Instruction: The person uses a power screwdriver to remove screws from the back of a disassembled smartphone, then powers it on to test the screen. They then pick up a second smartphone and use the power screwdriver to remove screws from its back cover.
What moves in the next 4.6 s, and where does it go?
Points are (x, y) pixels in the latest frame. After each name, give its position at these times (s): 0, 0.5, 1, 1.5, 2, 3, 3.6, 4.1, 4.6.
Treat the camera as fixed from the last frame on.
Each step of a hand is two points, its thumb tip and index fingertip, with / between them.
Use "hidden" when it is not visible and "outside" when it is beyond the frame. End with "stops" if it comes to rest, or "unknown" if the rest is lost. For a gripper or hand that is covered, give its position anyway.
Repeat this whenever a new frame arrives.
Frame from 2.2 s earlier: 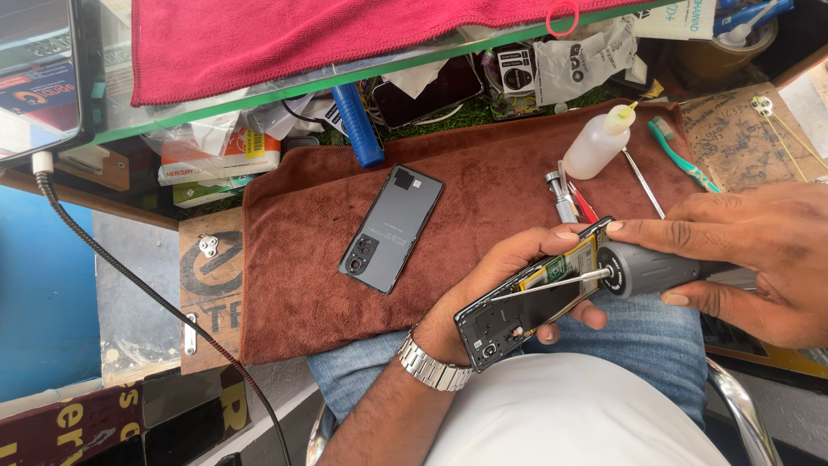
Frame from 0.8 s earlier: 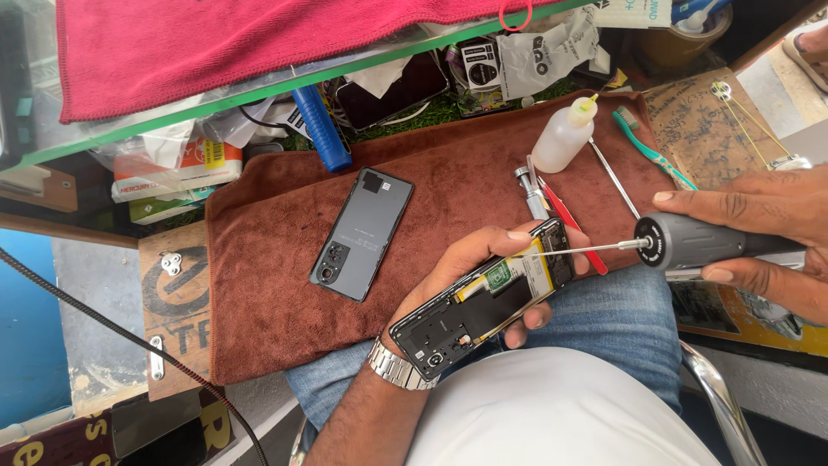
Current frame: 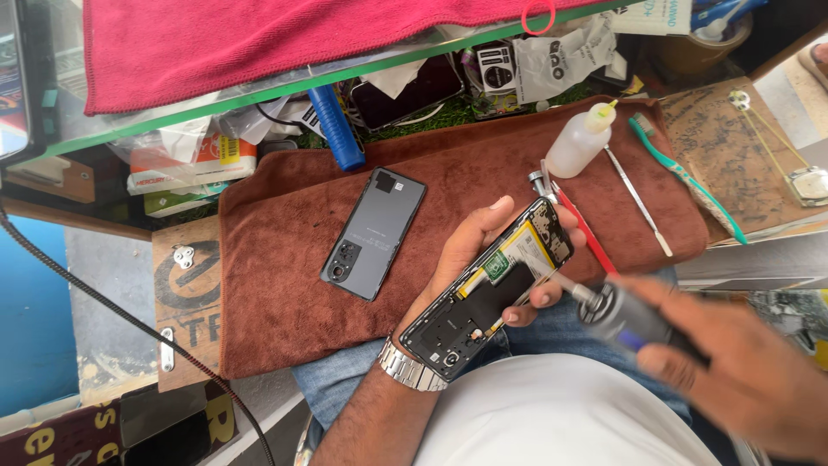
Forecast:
opened black smartphone: (488, 289) (502, 289) (504, 287) (504, 290) (501, 290) (494, 283) (492, 286) (512, 290) (502, 291)
grey power screwdriver: (627, 324) (612, 370) (612, 366) (618, 358) (612, 362) (622, 358) (624, 353) (613, 360) (622, 349)
left hand: (504, 197)/(573, 220) (518, 200)/(581, 221) (520, 200)/(578, 217) (520, 204)/(584, 227) (513, 199)/(583, 220) (508, 195)/(571, 220) (526, 205)/(566, 219) (513, 203)/(546, 190) (492, 194)/(555, 204)
right hand: (642, 349)/(629, 282) (616, 391)/(603, 331) (618, 388)/(614, 325) (630, 381)/(618, 325) (627, 388)/(613, 327) (636, 384)/(626, 329) (638, 381)/(629, 322) (626, 384)/(627, 336) (637, 371)/(628, 324)

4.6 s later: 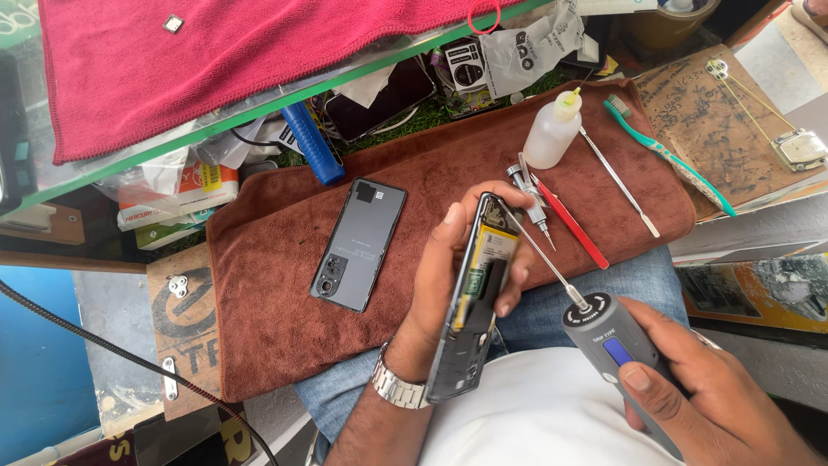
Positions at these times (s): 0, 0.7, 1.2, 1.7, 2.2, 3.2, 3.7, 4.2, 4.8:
opened black smartphone: (474, 298) (459, 298) (451, 296) (445, 293) (458, 305) (468, 298) (465, 297) (470, 299) (469, 307)
grey power screwdriver: (611, 340) (618, 334) (628, 336) (642, 343) (632, 339) (595, 371) (601, 370) (599, 366) (610, 357)
left hand: (452, 202)/(518, 205) (455, 208)/(530, 230) (442, 205)/(532, 219) (435, 198)/(547, 201) (461, 213)/(557, 250) (469, 197)/(536, 229) (473, 200)/(533, 230) (481, 203)/(542, 233) (472, 216)/(539, 242)
right hand: (626, 362)/(617, 314) (635, 366)/(626, 303) (639, 365)/(634, 305) (654, 370)/(643, 308) (644, 367)/(634, 302) (599, 396)/(592, 325) (615, 396)/(604, 326) (609, 389)/(600, 326) (623, 385)/(614, 319)

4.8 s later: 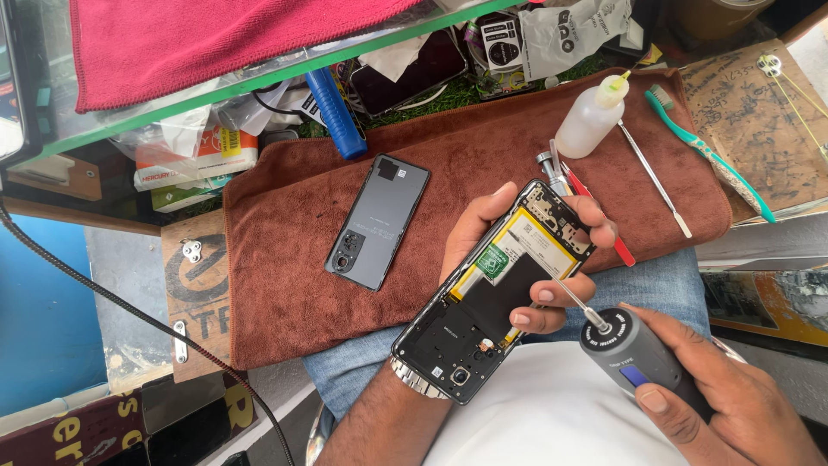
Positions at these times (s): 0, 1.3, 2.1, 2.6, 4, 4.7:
opened black smartphone: (494, 291) (525, 311) (532, 327) (530, 343) (516, 315) (487, 305)
grey power screwdriver: (630, 355) (663, 314) (633, 284) (628, 285) (607, 296) (556, 288)
left hand: (505, 196)/(578, 228) (572, 214)/(632, 241) (579, 228)/(615, 251) (577, 238)/(626, 240) (566, 207)/(605, 248) (494, 218)/(540, 228)
right hand: (642, 384)/(637, 317) (602, 361)/(647, 284) (566, 331)/(635, 237) (560, 331)/(624, 240) (544, 342)/(608, 249) (510, 328)/(554, 239)

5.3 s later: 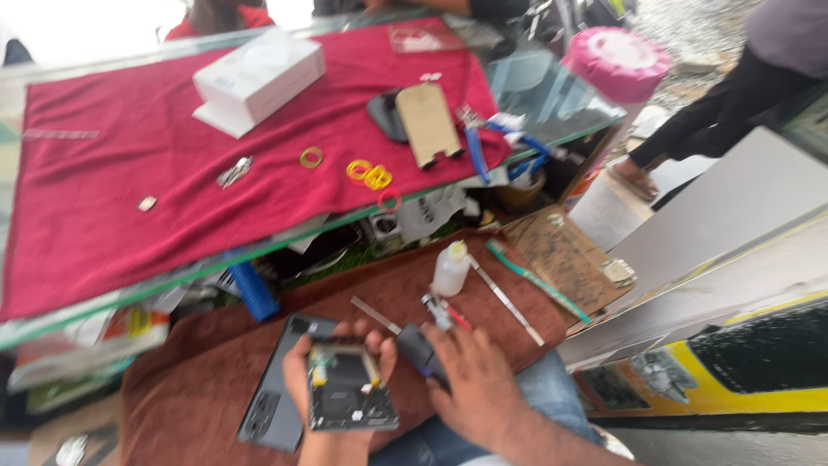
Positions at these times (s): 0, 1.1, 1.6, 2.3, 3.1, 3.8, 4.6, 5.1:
opened black smartphone: (347, 386) (411, 377) (414, 380) (427, 374) (415, 371) (403, 368) stops
grey power screwdriver: (420, 352) (359, 312) (359, 312) (359, 312) hidden hidden hidden hidden
left hand: (307, 336)/(346, 330) (417, 362)/(419, 334) (415, 362)/(408, 335) (387, 381)/(436, 351) (362, 374)/(426, 315) (347, 370)/(417, 317) (356, 372)/(424, 315) (355, 374)/(423, 315)
right hand: (432, 386)/(427, 321) (434, 396)/(436, 360) (441, 391)/(457, 349) (453, 383)/(477, 330) (463, 391)/(456, 337) (448, 413)/(442, 353) (448, 412)/(439, 353) (452, 419)/(438, 354)

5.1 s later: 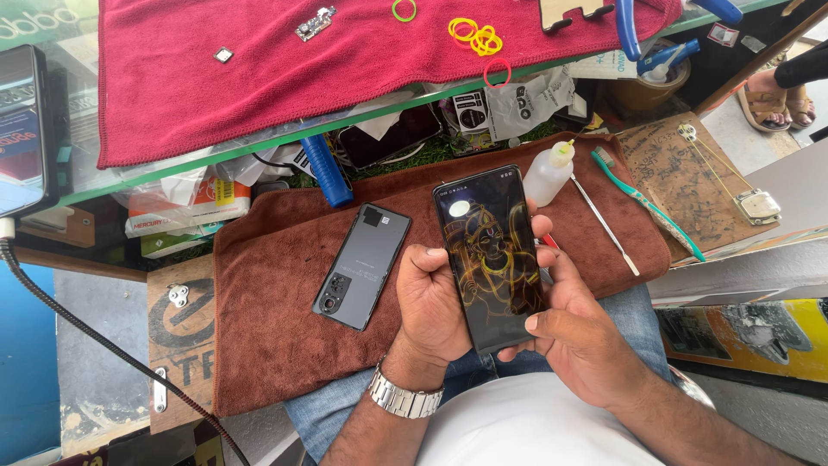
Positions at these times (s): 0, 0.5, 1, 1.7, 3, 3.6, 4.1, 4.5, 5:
left hand: (438, 252)/(521, 203) (439, 251)/(519, 201) (432, 249)/(515, 203) (435, 263)/(518, 205) (436, 265)/(520, 205) (434, 252)/(518, 205) (435, 253)/(519, 201) (436, 261)/(518, 201) (395, 234)/(504, 205)
right hand: (536, 318)/(525, 253) (535, 320)/(529, 250) (519, 339)/(523, 247) (529, 336)/(527, 246) stops

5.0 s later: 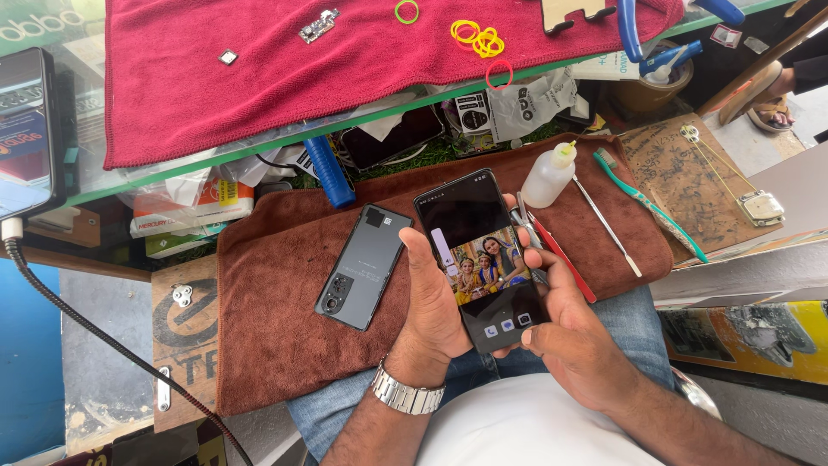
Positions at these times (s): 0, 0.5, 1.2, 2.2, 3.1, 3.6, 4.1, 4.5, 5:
opened black smartphone: (483, 261) (492, 255) (510, 265) (529, 282) (526, 278) (525, 280) (523, 278) (525, 280) (521, 275)
left hand: (395, 235)/(504, 206) (463, 217)/(474, 197) (516, 263)/(510, 235) (538, 296)/(533, 268) (533, 284)/(526, 256) (530, 287)/(525, 258) (527, 279)/(520, 250) (531, 282)/(525, 255) (523, 274)/(514, 247)
right hand: (531, 337)/(523, 256) (508, 328)/(523, 258) (560, 311)/(541, 270) (593, 299)/(576, 276) (589, 297)/(567, 273) (588, 300)/(571, 278) (587, 293)/(560, 270) (580, 287)/(556, 272) (602, 281)/(559, 265)

